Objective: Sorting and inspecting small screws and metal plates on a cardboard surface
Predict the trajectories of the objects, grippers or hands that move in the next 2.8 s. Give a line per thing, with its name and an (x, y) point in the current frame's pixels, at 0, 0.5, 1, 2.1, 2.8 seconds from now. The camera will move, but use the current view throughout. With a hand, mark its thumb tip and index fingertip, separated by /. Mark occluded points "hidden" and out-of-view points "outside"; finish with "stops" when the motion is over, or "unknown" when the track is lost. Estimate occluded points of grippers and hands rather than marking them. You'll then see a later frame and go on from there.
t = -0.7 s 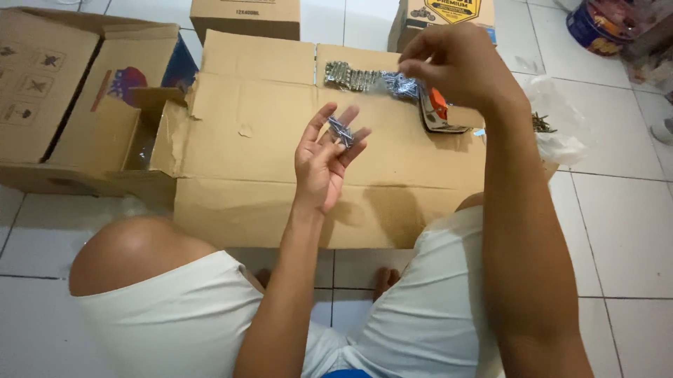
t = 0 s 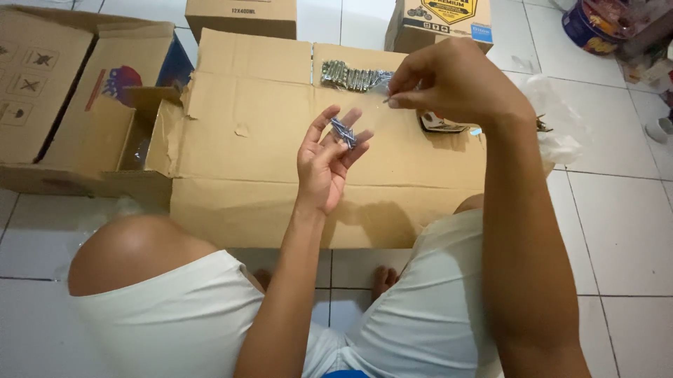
bunch of bluish screws: (344, 132) (348, 138) (350, 154) (348, 143) (358, 145)
small single screw: (387, 100) (374, 122) (372, 130) hidden hidden
left hand: (343, 145)/(334, 106) (345, 143)/(341, 112) (364, 146)/(360, 125) (361, 146)/(356, 123) (355, 142)/(356, 134)
right hand: (393, 103)/(394, 89) (376, 118)/(377, 105) (374, 128)/(364, 113) (365, 122)/(362, 114) (371, 136)/(367, 121)

